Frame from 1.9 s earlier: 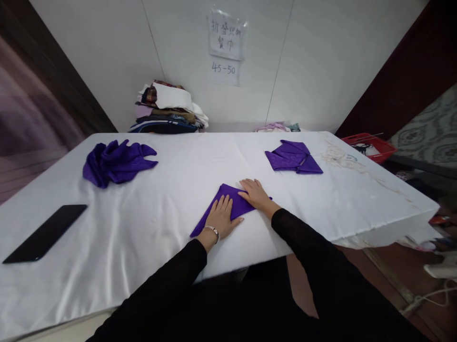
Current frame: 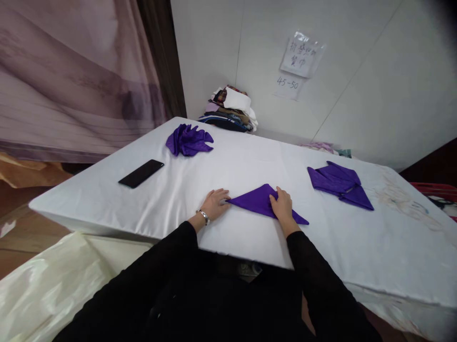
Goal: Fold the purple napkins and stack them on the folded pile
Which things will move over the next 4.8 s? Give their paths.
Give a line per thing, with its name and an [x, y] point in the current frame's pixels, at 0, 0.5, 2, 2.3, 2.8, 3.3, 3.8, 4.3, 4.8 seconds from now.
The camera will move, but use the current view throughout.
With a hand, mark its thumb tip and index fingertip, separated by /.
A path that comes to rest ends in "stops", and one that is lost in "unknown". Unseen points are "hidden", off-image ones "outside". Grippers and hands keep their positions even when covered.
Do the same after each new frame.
left hand: [228, 205]/[231, 200] [231, 202]/[230, 205] [237, 195]/[238, 193] [266, 208]/[265, 194] [255, 206]/[250, 190] [253, 207]/[251, 190] [256, 207]/[251, 191] [286, 214]/[281, 197] [258, 206]/[255, 191]
right hand: [272, 195]/[276, 187] [271, 193]/[272, 192] [268, 187]/[268, 187] [267, 187]/[268, 186] [283, 189]/[283, 188] [245, 200]/[247, 188] [277, 204]/[280, 193] stops

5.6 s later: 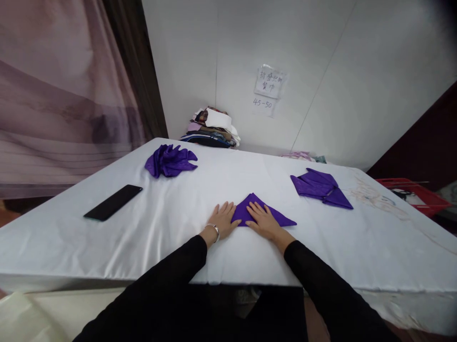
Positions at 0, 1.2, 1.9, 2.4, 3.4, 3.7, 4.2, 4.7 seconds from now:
left hand: [240, 220]/[237, 207] [244, 221]/[241, 206] [238, 220]/[235, 206] [239, 218]/[236, 205] [233, 220]/[231, 208] [224, 221]/[222, 218] [219, 221]/[218, 223] [229, 216]/[230, 213]
right hand: [246, 222]/[246, 207] [268, 220]/[268, 207] [244, 222]/[245, 207] [276, 220]/[276, 208] [266, 218]/[268, 204] [251, 219]/[252, 206] [255, 216]/[256, 206] [257, 214]/[259, 205]

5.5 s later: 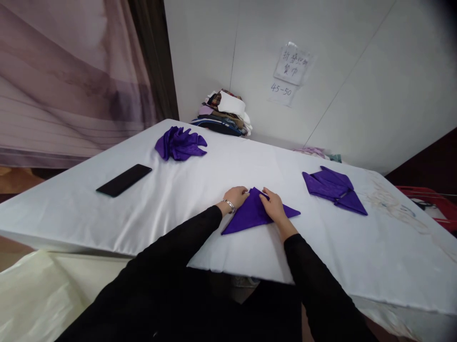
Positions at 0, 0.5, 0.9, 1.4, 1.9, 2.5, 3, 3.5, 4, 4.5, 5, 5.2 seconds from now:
purple napkin: [255, 212] [254, 214] [254, 215] [254, 215] [254, 215] [252, 215] [256, 212] [254, 216] [250, 212] [249, 210] [258, 204] [259, 202]
left hand: [248, 194]/[248, 192] [250, 190]/[251, 188] [249, 190]/[252, 187] [249, 189]/[252, 186] [251, 191]/[253, 191] [250, 192]/[252, 190] [250, 191]/[253, 190] [246, 195]/[248, 195] [234, 195]/[237, 190] [228, 198]/[236, 196] [233, 199]/[239, 202] [241, 198]/[240, 202]
right hand: [261, 195]/[260, 189] [258, 192]/[256, 192] [258, 191]/[257, 193] [256, 192]/[253, 193] [255, 193]/[252, 193] [251, 202]/[252, 190] [289, 211]/[293, 204] [259, 229]/[261, 212] [239, 248]/[231, 228] [248, 238]/[239, 231] [270, 199]/[269, 197] [269, 195]/[269, 192]

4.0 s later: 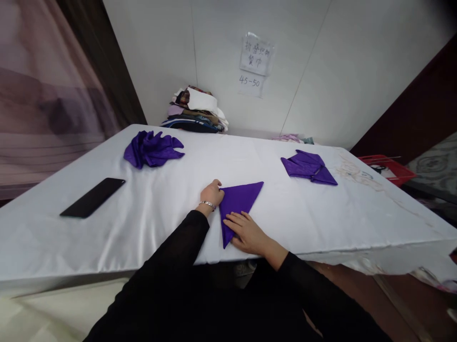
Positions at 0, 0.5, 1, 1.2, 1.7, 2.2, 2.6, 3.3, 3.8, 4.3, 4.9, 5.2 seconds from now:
purple napkin: [237, 203] [236, 202] [244, 195] [244, 193] [242, 194] [242, 194] [242, 195] [242, 194] [241, 194] [241, 196] [242, 195] [244, 193]
left hand: [220, 191]/[221, 186] [214, 195]/[221, 191] [220, 195]/[226, 197] [226, 193]/[226, 197] [228, 196]/[225, 201] [227, 194]/[225, 201] [227, 196]/[222, 202] [224, 197]/[220, 202] [223, 199]/[220, 202] unknown
right hand: [232, 239]/[222, 222] [239, 227]/[229, 223] [253, 187]/[253, 186] [252, 184]/[252, 181] [248, 179]/[249, 175] [249, 180]/[250, 176] [249, 179]/[249, 179] stops

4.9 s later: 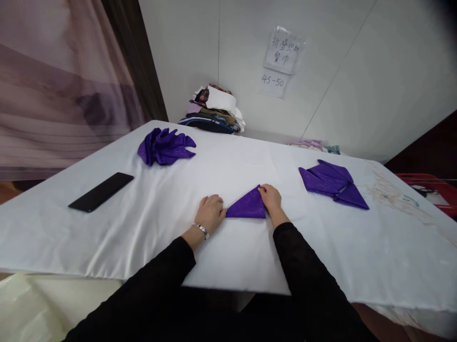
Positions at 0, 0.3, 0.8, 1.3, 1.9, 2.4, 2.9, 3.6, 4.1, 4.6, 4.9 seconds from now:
left hand: [225, 209]/[223, 215] [248, 209]/[249, 200] unknown
right hand: [260, 188]/[259, 189] [260, 188]/[258, 189] [259, 187]/[259, 189] [259, 184]/[261, 180] [246, 194]/[246, 187] [247, 190]/[249, 183] [246, 191]/[251, 183] [246, 191]/[250, 182] [249, 187]/[254, 180] [237, 197]/[243, 189] [245, 193]/[250, 185]

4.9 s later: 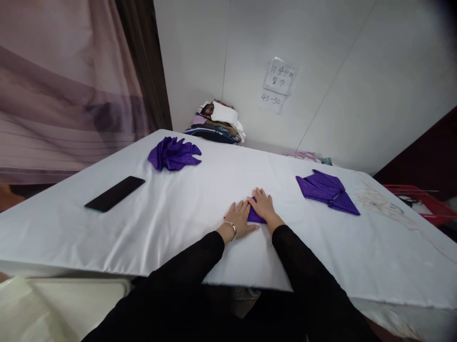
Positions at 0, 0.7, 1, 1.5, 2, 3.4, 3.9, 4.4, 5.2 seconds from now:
left hand: [259, 226]/[252, 205] [259, 226]/[251, 205] [259, 226]/[252, 205] [259, 226]/[250, 206] [257, 224]/[251, 206] [255, 218]/[253, 218] [241, 212]/[243, 203] [246, 228]/[254, 212] [245, 227]/[244, 209]
right hand: [248, 198]/[253, 191] [254, 188]/[257, 184] [252, 194]/[256, 187] [251, 195]/[257, 188] [259, 200]/[258, 189] [267, 219]/[263, 213] [263, 220]/[261, 219] [235, 222]/[236, 204] unknown

